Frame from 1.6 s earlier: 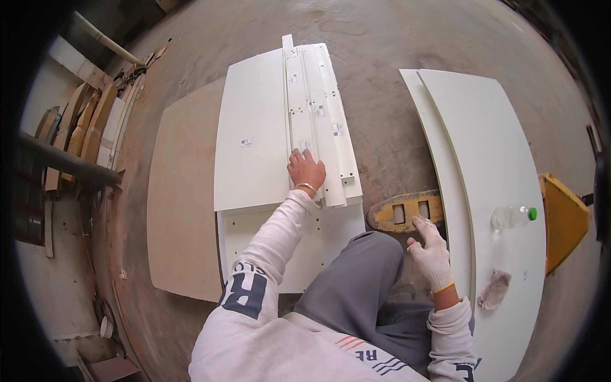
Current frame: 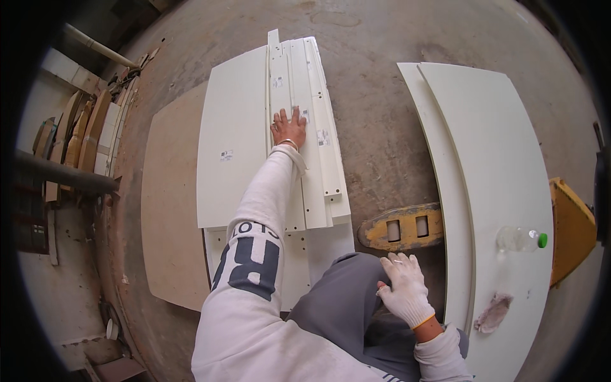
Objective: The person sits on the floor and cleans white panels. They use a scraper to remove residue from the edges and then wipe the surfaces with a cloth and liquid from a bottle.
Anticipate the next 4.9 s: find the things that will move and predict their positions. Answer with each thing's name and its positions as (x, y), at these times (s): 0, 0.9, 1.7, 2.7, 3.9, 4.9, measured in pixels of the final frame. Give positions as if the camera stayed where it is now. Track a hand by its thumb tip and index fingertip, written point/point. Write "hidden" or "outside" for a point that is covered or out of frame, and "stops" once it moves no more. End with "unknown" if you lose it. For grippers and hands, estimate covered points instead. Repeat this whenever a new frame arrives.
left hand: (304, 119)/(293, 107) (301, 187)/(291, 170) (296, 148)/(286, 128) (222, 193)/(211, 183) (232, 213)/(215, 202) (230, 205)/(215, 198)

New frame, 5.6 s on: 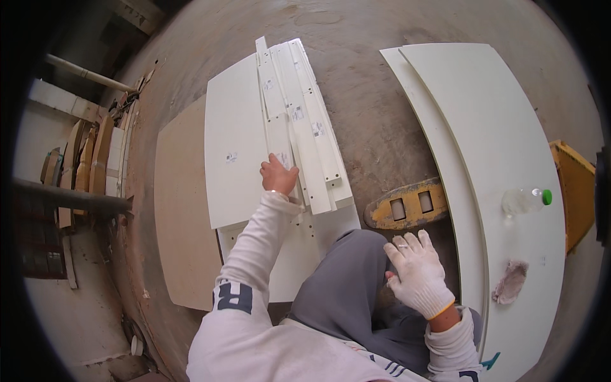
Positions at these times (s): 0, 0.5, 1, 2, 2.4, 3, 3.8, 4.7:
short white drilled board: (271, 88) (266, 87) (254, 126) (268, 259) (262, 264) (243, 270) stops
pair of long white boards: (281, 145) (281, 145) (281, 145) (281, 145) (281, 145) (281, 145) (268, 125) (271, 124)
left hand: (294, 168)/(269, 154) (275, 100)/(254, 96) (260, 161)/(236, 154) (273, 241)/(277, 253) (271, 261)/(257, 259) (316, 196)/(298, 179) (300, 190)/(283, 173) (298, 200)/(278, 178)
right hand: (390, 273)/(392, 245) (409, 265)/(410, 238) (410, 261)/(410, 235) (394, 280)/(390, 256) unknown

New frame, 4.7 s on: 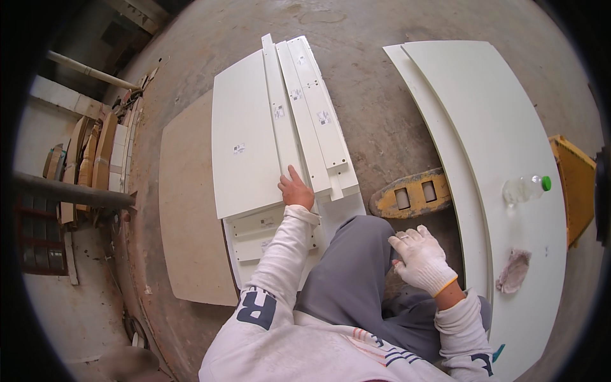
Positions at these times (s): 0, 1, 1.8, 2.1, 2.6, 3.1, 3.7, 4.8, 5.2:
pair of long white boards: (281, 115) (259, 137) (242, 131) (238, 131) (239, 139) (239, 139) (239, 139) (259, 124) (275, 111)
long white slat: (267, 41) (267, 41) (267, 41) (267, 41) (267, 41) (282, 98) (283, 122) (284, 114) hidden
left hand: (306, 190)/(287, 167) (285, 212)/(284, 205) (261, 204)/(235, 202) (264, 197)/(239, 202) (294, 169)/(289, 150) (301, 158)/(296, 142) (310, 206)/(306, 186) (281, 171)/(266, 172) (298, 152)/(282, 153)
right hand: (397, 261)/(395, 239) (380, 242)/(380, 226) (381, 251)/(379, 232) (383, 251)/(380, 231) (390, 251)/(385, 230) (391, 249)/(385, 229) (388, 250)/(384, 230) (387, 251)/(384, 230) (389, 250)/(388, 227)

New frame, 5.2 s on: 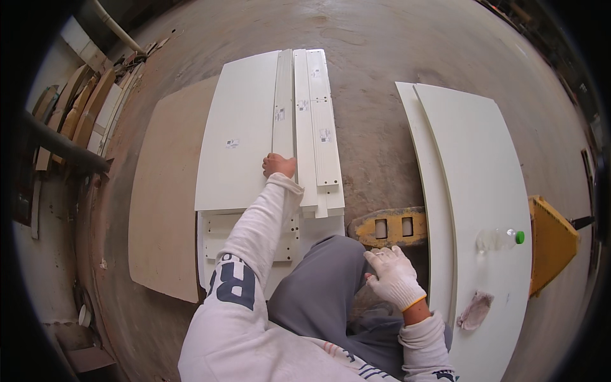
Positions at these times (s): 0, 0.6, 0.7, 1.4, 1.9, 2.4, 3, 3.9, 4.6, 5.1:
short white board with label: (325, 138) (325, 138) (325, 138) (325, 138) (325, 138) (325, 139) (337, 122) (330, 92) (326, 95) (359, 203)
short white board with label: (318, 73) (318, 73) (318, 73) (318, 73) (318, 73) (318, 73) (318, 73) (318, 73) (322, 86) (370, 174)
left hand: (292, 161)/(276, 158) (296, 156)/(281, 140) (296, 155)/(279, 140) (283, 164)/(270, 150) (289, 158)/(277, 144) (346, 173)/(329, 152) (344, 160)/(331, 140) (328, 107)/(320, 94) (334, 117)/(313, 102) (313, 242)/(319, 209)
right hand: (367, 275)/(369, 253) (366, 277)/(368, 256) (365, 278)/(367, 257) (357, 282)/(357, 263) (359, 282)/(357, 263) (362, 278)/(362, 259) (366, 276)/(365, 253) (377, 270)/(377, 250) (377, 270)/(376, 249) (385, 241)/(391, 226)

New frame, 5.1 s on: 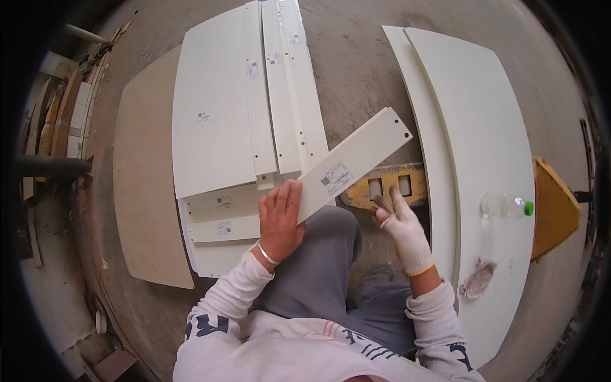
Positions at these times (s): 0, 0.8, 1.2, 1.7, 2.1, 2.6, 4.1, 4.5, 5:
short white board with label: (344, 170) (345, 244) (309, 249) (228, 207) (224, 205) (231, 222) (221, 225) (221, 225) (230, 221)
short white board with label: (355, 134) (349, 229) (298, 241) (227, 223) (217, 206) stops
left hand: (296, 216)/(298, 181) (315, 267)/(311, 223) (301, 257)/(292, 225) (221, 213)/(223, 194) (220, 214)/(213, 191) (232, 235)/(221, 207) (273, 176)/(271, 152) (276, 177)/(268, 153) (237, 213)/(223, 200)
right hand: (378, 213)/(385, 192) (369, 241)/(353, 228) (340, 264)/(336, 233) (353, 250)/(345, 226) (346, 257)/(338, 231) (344, 262)/(330, 237) (346, 268)/(328, 244) stops

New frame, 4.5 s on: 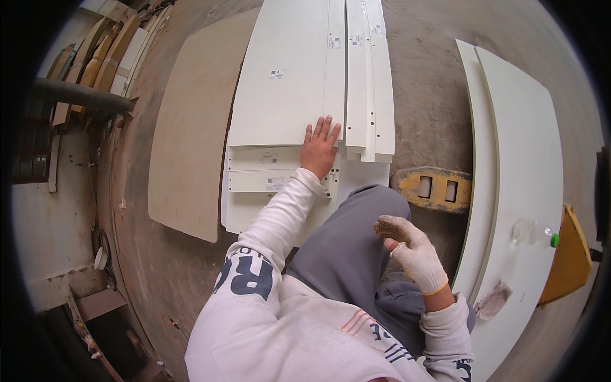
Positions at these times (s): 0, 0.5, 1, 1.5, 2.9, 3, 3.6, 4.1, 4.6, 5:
pair of long white boards: (335, 53) (335, 53) (335, 53) (335, 53) (345, 53) (350, 55) (348, 51) stops
short white board with label: (270, 181) (281, 180) (286, 180) (292, 179) (344, 198) stops
long narrow white strip: (368, 62) (368, 62) (368, 62) (368, 62) (368, 62) (368, 62) (368, 62) (368, 62) (368, 62) (381, 59)
left hand: (338, 150)/(337, 125) (288, 176)/(277, 159) (287, 179)/(277, 160) (297, 180)/(289, 159) (341, 122)/(328, 103) (343, 128)/(331, 108) (340, 112)/(330, 97) (376, 122)/(370, 98) (388, 141)/(377, 115) (379, 127)/(368, 99)

